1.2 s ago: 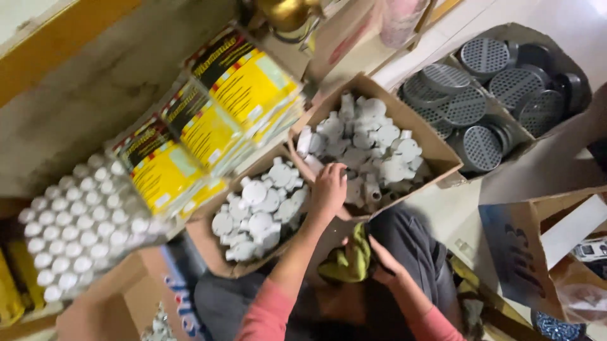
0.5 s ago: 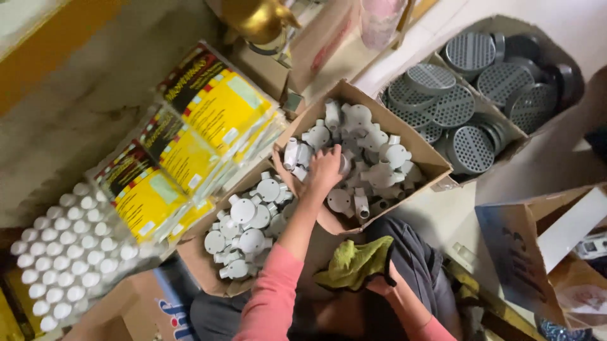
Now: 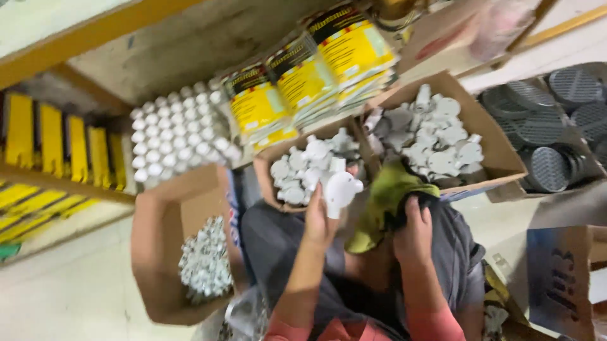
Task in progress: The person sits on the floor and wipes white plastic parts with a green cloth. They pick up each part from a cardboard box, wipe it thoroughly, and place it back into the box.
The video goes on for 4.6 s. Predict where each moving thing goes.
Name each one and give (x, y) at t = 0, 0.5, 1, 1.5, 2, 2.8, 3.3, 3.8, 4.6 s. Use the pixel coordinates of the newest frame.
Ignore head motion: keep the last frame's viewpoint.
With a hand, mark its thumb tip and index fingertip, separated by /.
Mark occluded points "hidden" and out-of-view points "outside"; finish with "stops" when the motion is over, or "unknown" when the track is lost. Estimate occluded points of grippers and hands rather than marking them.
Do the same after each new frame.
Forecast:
green and black cloth: (387, 201) (340, 214) (337, 240) (350, 236) (338, 246) (321, 269) (346, 250) (328, 276) (332, 231)
white plastic junction box: (340, 189) (325, 219) (332, 218) (329, 234) (321, 234) (321, 230) (325, 234) (323, 227) (323, 213)
left hand: (324, 175)/(342, 164) (306, 236)/(311, 195) (301, 245)/(315, 203) (286, 226)/(307, 191) (325, 264)/(299, 220) (293, 241)/(294, 193) (300, 248)/(319, 194) (298, 258)/(312, 205) (304, 241)/(308, 208)
right hand: (404, 198)/(404, 197) (326, 261)/(321, 219) (319, 242)/(320, 204) (336, 226)/(334, 215) (325, 240)/(317, 209) (311, 270)/(333, 213) (339, 233)/(345, 241) (348, 249)/(347, 198) (313, 280)/(305, 230)

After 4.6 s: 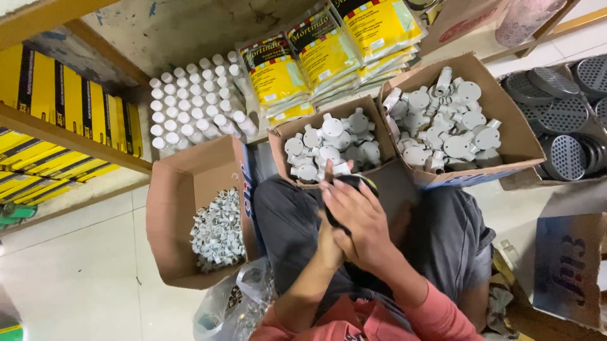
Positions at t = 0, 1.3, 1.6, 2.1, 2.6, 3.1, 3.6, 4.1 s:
green and black cloth: (351, 194) (340, 203) (340, 203) (364, 200) (401, 185) (421, 185) (434, 185) (356, 172)
white plastic junction box: (340, 182) (341, 156) (345, 151) (345, 151) (345, 151) (345, 151) (345, 151) hidden
white plastic junction box: (457, 147) (457, 147) (457, 147) (457, 147) (457, 147) (444, 144) (419, 127) (337, 160)
left hand: (321, 205)/(325, 176) (333, 153)/(317, 146) (331, 148)/(326, 139) (356, 168)/(357, 174) (403, 149)/(395, 152) (431, 145)/(436, 136) (426, 130)/(416, 114) (330, 160)/(336, 147)
right hand: (331, 237)/(325, 191) (347, 173)/(353, 156) (356, 167)/(354, 153) (391, 188)/(381, 177) (406, 196)/(407, 183) (437, 184)/(436, 190) (444, 176)/(454, 171) (358, 191)/(353, 179)

